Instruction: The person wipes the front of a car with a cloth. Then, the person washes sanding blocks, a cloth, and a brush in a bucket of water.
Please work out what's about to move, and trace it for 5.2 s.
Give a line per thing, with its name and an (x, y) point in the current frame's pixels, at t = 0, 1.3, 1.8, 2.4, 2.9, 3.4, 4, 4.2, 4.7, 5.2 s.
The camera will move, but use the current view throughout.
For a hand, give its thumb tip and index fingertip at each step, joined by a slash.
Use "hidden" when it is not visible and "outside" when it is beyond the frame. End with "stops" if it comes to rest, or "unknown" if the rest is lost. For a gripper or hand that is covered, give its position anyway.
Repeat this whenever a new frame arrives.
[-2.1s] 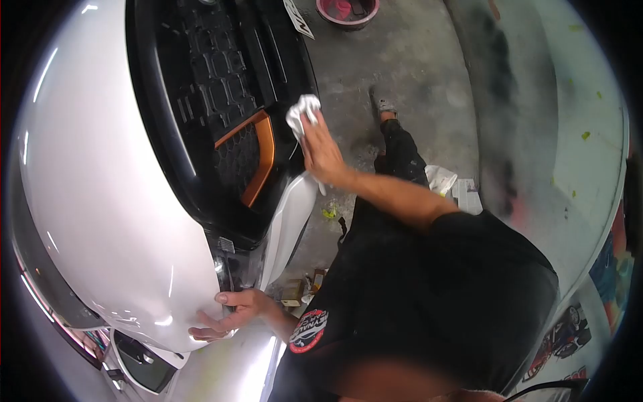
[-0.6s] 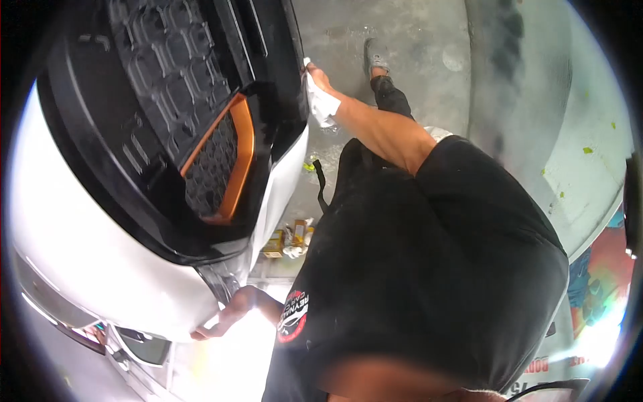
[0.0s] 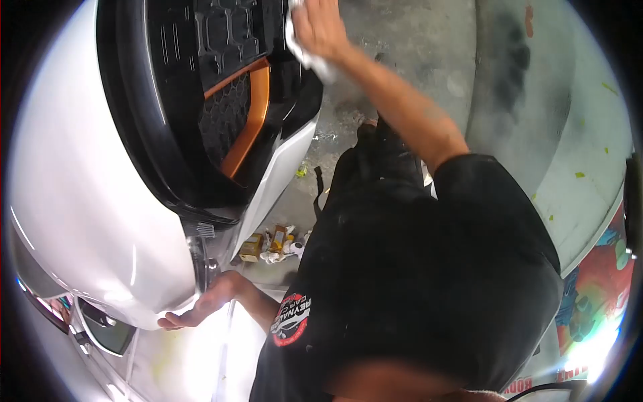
white cloth: (301, 45) (287, 12) (293, 20) outside hidden hidden hidden hidden hidden hidden
left hand: (195, 309)/(161, 309) (187, 301)/(155, 308) (186, 310)/(158, 315) (188, 316)/(155, 321) (179, 295)/(151, 307) (156, 292)/(136, 330) unknown
right hand: (295, 23)/(303, 15) (279, 46)/(293, 10) (279, 61)/(303, 15) outside unknown

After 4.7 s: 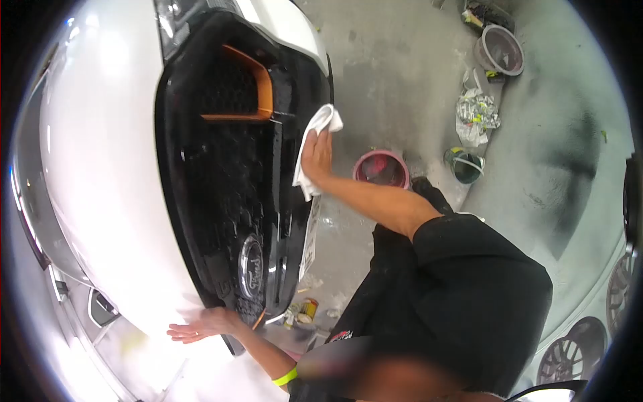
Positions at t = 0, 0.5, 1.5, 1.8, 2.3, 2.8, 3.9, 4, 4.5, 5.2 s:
white cloth: (315, 139) (248, 48) outside outside outside outside (99, 11) (95, 14) (199, 210) (161, 156)
left hand: (191, 309)/(168, 322) (194, 306)/(167, 322) (321, 227)/(314, 236) (367, 132)/(367, 136) outside outside unknown
right hand: (311, 127)/(321, 117) (235, 15)/(236, 16) outside outside outside unknown

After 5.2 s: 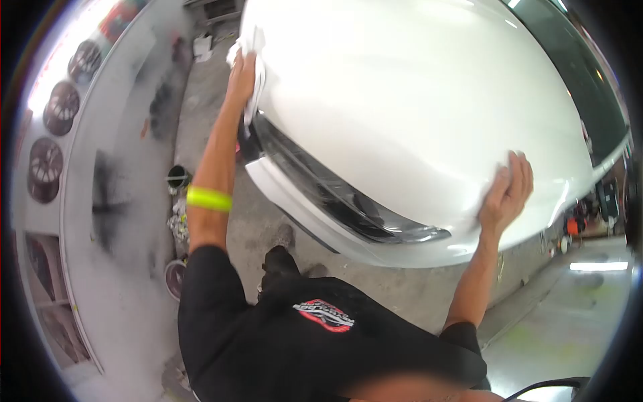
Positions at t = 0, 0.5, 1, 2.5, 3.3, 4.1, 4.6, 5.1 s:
white cloth: (249, 60) (517, 152) (505, 136) (486, 291) (459, 269) (479, 270) (464, 308) (472, 286)
left hand: (255, 49)/(244, 44) (528, 184)/(536, 160) (393, 9)/outside (461, 340)/(476, 314) (454, 274)/(470, 278) (469, 273)/(463, 232) (466, 337)/(498, 323) (472, 319)/(499, 295)
right hand: (504, 167)/(513, 152) (532, 232)/(539, 220) (379, 329)/(382, 326) (546, 362)/(551, 345) (523, 337)/(523, 328) (508, 359)/(531, 343) (491, 375)/(514, 354) (514, 365)/(527, 353)

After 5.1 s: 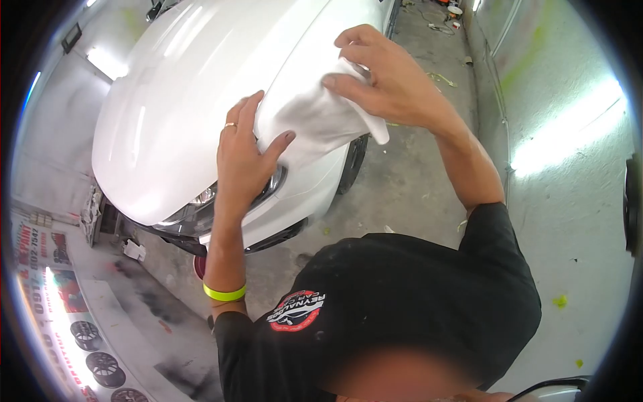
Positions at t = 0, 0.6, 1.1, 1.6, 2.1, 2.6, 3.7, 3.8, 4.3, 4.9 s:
white cloth: (316, 116) (293, 125) (264, 105) (294, 99) (284, 118) (309, 187) (226, 110) stops
left hand: (286, 128)/(262, 101) (192, 82)/(208, 63) (147, 94)/(163, 72) (248, 88)/(249, 71) (241, 93)/(247, 77) (269, 188)/(263, 154) (189, 239)/(189, 236) (221, 283)/(223, 283) (198, 315)/(198, 314) (215, 320)/(216, 325)
right hand: (334, 77)/(344, 58) (338, 77)/(340, 62) (340, 59)/(345, 38) (289, 74)/(288, 69) (341, 58)/(311, 58) (308, 177)/(307, 166) (232, 108)/(228, 98) (231, 171)/(228, 167) (222, 304)/(226, 300) (184, 282)/(190, 282)

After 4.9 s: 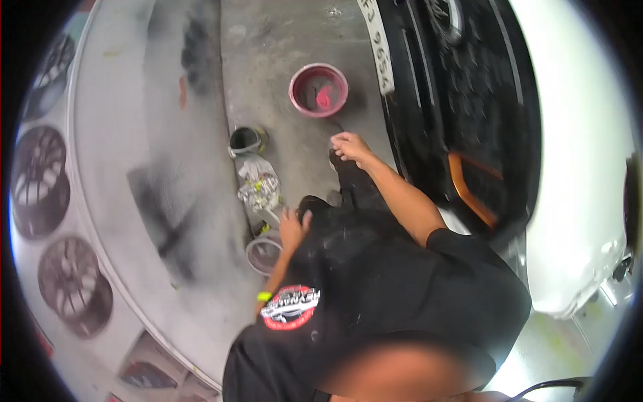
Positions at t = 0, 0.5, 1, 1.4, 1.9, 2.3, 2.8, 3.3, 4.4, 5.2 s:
pink plastic bucket: (318, 90) (318, 92) (316, 86) (321, 102) (353, 202) (403, 274) (441, 309) (478, 313) (545, 256) (547, 229)
pink cloth: (325, 97) (325, 97) (319, 87) (329, 102) (383, 193) (412, 255) (433, 305) hidden (540, 257) (543, 227)
left hand: (308, 212)/(296, 209) (299, 188)/(272, 178) (296, 189)/(269, 176) (277, 184)/(269, 170) (327, 169)/(322, 166) (443, 339)/(441, 331) (485, 328)/(484, 325) (517, 317)/(517, 314) (562, 273)/(562, 270) (558, 256)/(558, 255)
right hand: (331, 137)/(333, 140) (335, 77)/(348, 83) (333, 75)/(340, 75) (300, 111)/(308, 113) (352, 209)/(356, 211) (410, 280)/(406, 279) (452, 319)/(445, 318) (491, 314)/(484, 313) (555, 259)/(552, 259) (553, 238)/(550, 237)

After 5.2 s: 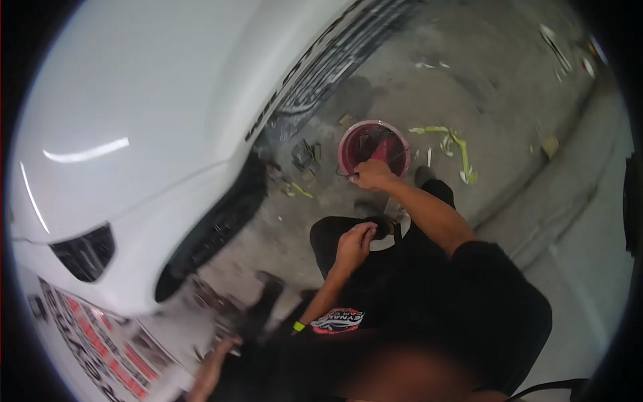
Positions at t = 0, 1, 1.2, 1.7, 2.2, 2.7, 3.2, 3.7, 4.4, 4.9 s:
pink cloth: (381, 152) (371, 152) (371, 152) (371, 152) (371, 152) (371, 152) (368, 154) (317, 80) (322, 131) (334, 148)
left hand: (372, 228)/(374, 223) (313, 329)/(305, 325) (314, 286)/(305, 282) (257, 233)/(243, 232) (246, 282)/(235, 282) (302, 160)/(297, 157) (342, 149)/(332, 138) stops
right hand: (352, 180)/(360, 175) (397, 253)/(383, 257) (372, 237)/(362, 232) (339, 221)/(323, 216) (369, 290)/(353, 293) (360, 146)/(361, 140) (373, 153)/(374, 154) (326, 73)/(321, 60) (337, 134)/(337, 126) (356, 153)/(358, 143)

